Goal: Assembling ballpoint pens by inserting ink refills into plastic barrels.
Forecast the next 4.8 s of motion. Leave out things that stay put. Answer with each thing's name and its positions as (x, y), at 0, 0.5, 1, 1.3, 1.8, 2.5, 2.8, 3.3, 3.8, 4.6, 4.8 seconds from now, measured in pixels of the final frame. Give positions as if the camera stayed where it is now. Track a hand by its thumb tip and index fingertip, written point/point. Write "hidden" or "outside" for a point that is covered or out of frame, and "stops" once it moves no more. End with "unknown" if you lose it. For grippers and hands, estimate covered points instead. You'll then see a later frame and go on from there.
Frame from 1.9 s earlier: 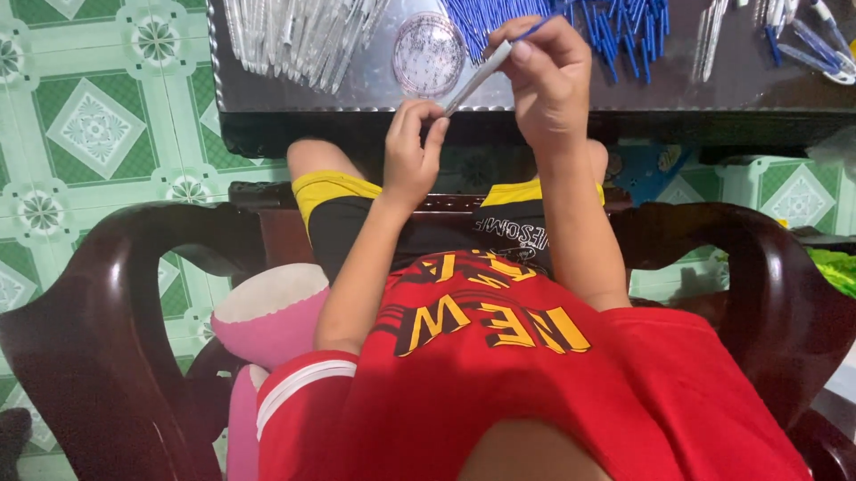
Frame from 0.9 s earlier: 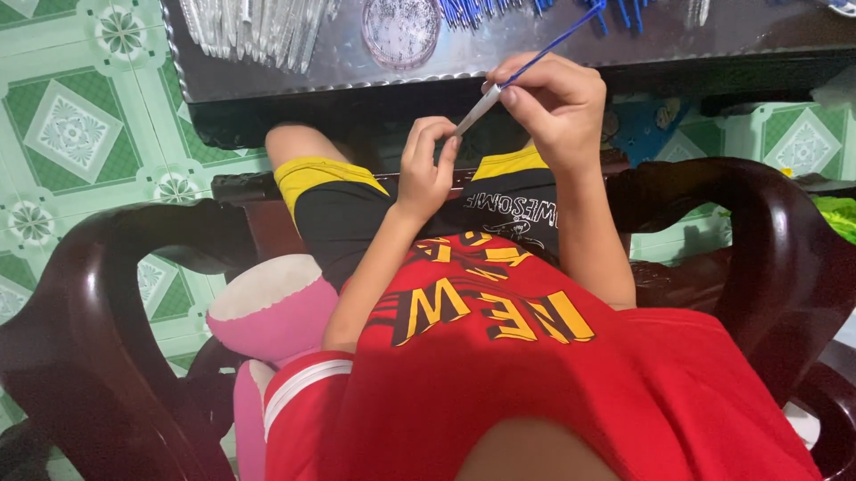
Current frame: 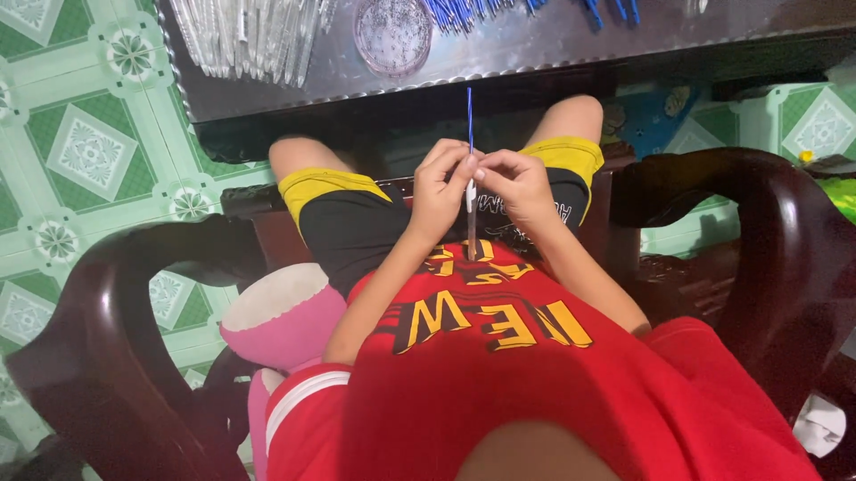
clear pen barrel with white clip: (471, 207) (469, 205) (463, 176) (461, 182) (457, 193) (451, 208) (451, 205) (442, 168) (446, 98) (454, 93) (454, 96)
thin blue ink refill: (469, 123) (469, 124) (480, 112) (491, 121) (490, 123) hidden hidden hidden hidden hidden hidden
dark blue pen plunger tube: hidden hidden (579, 20) (537, 58) (543, 59) (466, 127) hidden hidden hidden hidden hidden
left hand: (473, 155)/(482, 157) (471, 157)/(481, 167) (468, 143)/(482, 146) (473, 147)/(487, 154) (472, 150)/(489, 157) (456, 151)/(462, 141) (456, 159)/(460, 144) (459, 125)/(452, 112) (437, 113)/(445, 111) (441, 110)/(448, 116) (441, 111)/(448, 118)
right hand: (472, 172)/(474, 167) (604, 28)/(609, 10) (566, 30)/(568, 32) (518, 73)/(521, 65) (520, 80)/(519, 74) (459, 136)/(454, 115) (461, 147)/(444, 134) (466, 108)/(463, 93) (480, 48)/(482, 41) (491, 47)/(495, 45) (495, 50)/(498, 49)

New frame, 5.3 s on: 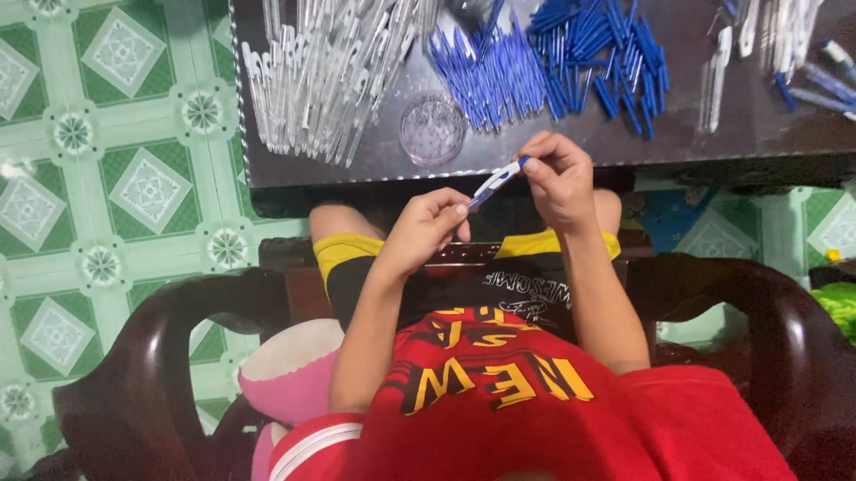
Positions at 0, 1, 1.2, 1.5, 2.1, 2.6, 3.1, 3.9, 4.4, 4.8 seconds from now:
left hand: (465, 209)/(479, 204) (457, 201)/(473, 196) (463, 214)/(479, 209) (465, 209)/(482, 203) (476, 205)/(483, 206) (477, 211)/(482, 203) (476, 216)/(483, 212) (475, 201)/(480, 194) (386, 156)/(394, 160) (363, 148)/(362, 147)
right hand: (525, 159)/(528, 155) (528, 155)/(531, 159) (538, 168)/(545, 171) (540, 158)/(544, 162) (543, 152)/(541, 153) (554, 158)/(548, 156) (555, 164)/(550, 161) (545, 151)/(547, 140) unknown

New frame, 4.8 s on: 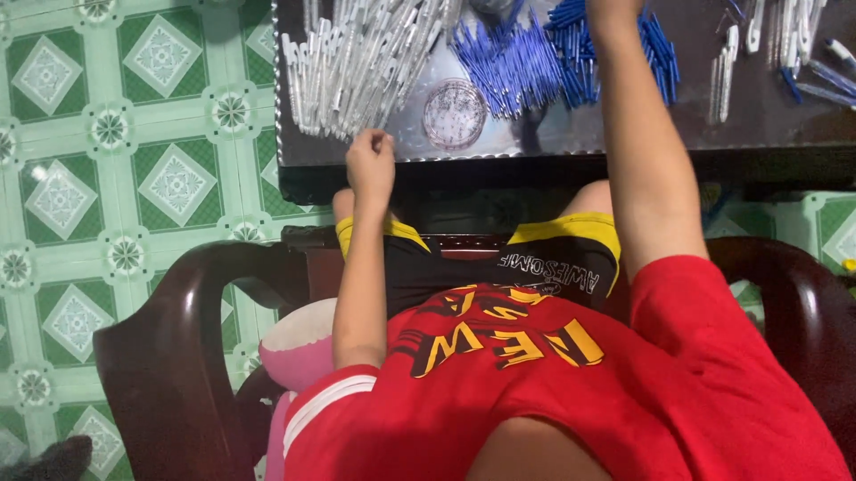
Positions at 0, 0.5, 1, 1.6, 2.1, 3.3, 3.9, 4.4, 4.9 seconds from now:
clear pen barrel with white clip: hidden hidden hidden (386, 117) (399, 130) (439, 118) (444, 112) (439, 109) (439, 104)
dark blue pen plunger tube: hidden hidden (604, 61) (500, 88) (468, 97) (481, 74) hidden hidden (484, 83)
left hand: (386, 137)/(385, 136) (385, 129)/(376, 118) (377, 129)/(373, 122) (375, 149)/(377, 147) (397, 158)/(398, 150) (426, 153)/(429, 143) (454, 112)/(448, 103) (459, 103)/(448, 117) (464, 100)/(452, 112)

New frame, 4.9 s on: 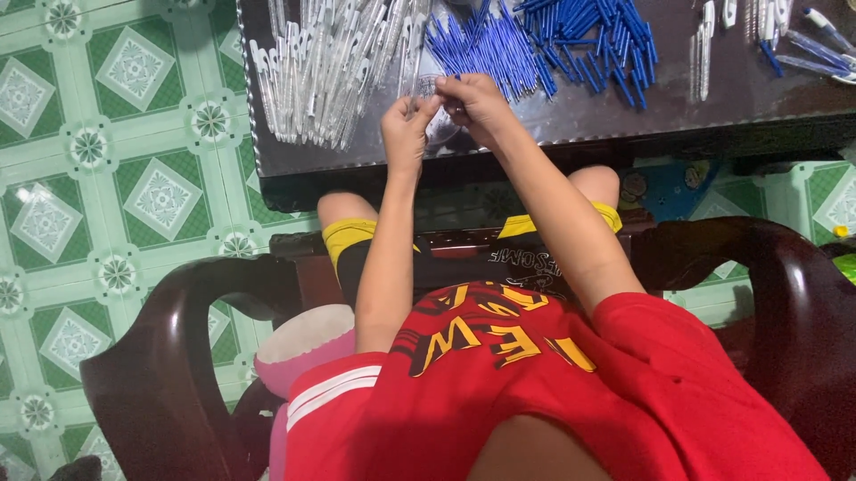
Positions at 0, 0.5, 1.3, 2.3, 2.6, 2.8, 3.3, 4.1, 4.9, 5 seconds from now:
clear pen barrel with white clip: (412, 102) (409, 96) (404, 88) (443, 73) (436, 63) (419, 61) (431, 72) (404, 81) (396, 96) (393, 106)
dark blue pen plunger tube: (456, 77) (455, 80) (453, 90) (466, 82) (469, 81) (461, 88) (456, 99) (449, 114) (440, 110) (438, 112)
left hand: (437, 97)/(426, 109) (424, 95)/(425, 100) (421, 97)/(416, 98) (437, 110)/(430, 99) (434, 95)/(434, 103) (429, 92)/(427, 98) (429, 98)/(424, 102) (407, 104)/(407, 113) (390, 126)/(398, 125) (394, 133)/(395, 118)
right hand: (433, 80)/(445, 94) (431, 86)/(439, 89) (423, 81)/(433, 95) (444, 99)/(436, 91) (442, 74)/(448, 80) (434, 91)/(438, 91) (440, 84)/(452, 100) (437, 117)/(441, 110) (429, 112)/(436, 106) (429, 112)/(437, 109)

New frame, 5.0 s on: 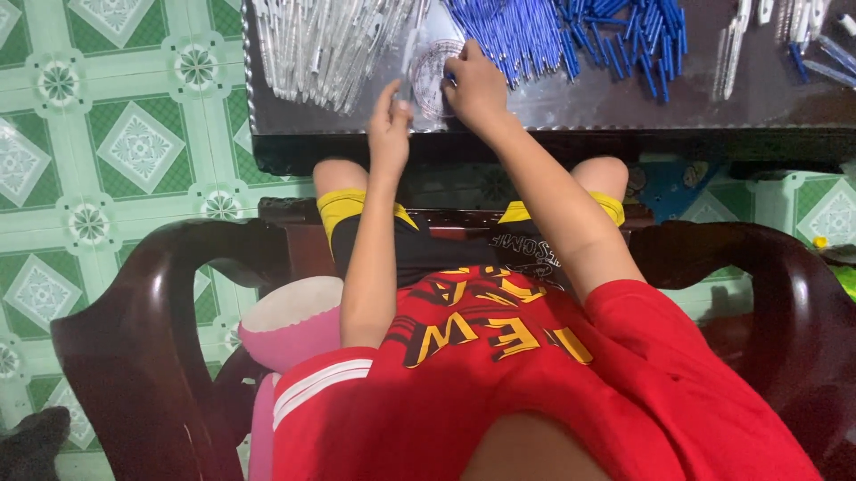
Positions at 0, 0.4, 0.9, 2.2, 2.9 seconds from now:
clear pen barrel with white clip: (405, 69) (433, 86) (468, 85) (510, 102) hidden
dark blue pen plunger tube: (451, 81) (494, 49) (526, 47) (552, 100) hidden
left hand: (404, 99)/(405, 83) (426, 117)/(430, 102) (450, 116)/(458, 104) (503, 113)/(513, 93) (475, 108)/(480, 116)
right hand: (442, 80)/(450, 78) (461, 48)/(461, 51) (484, 37)/(488, 34) (538, 90)/(531, 89) (539, 62)/(552, 67)

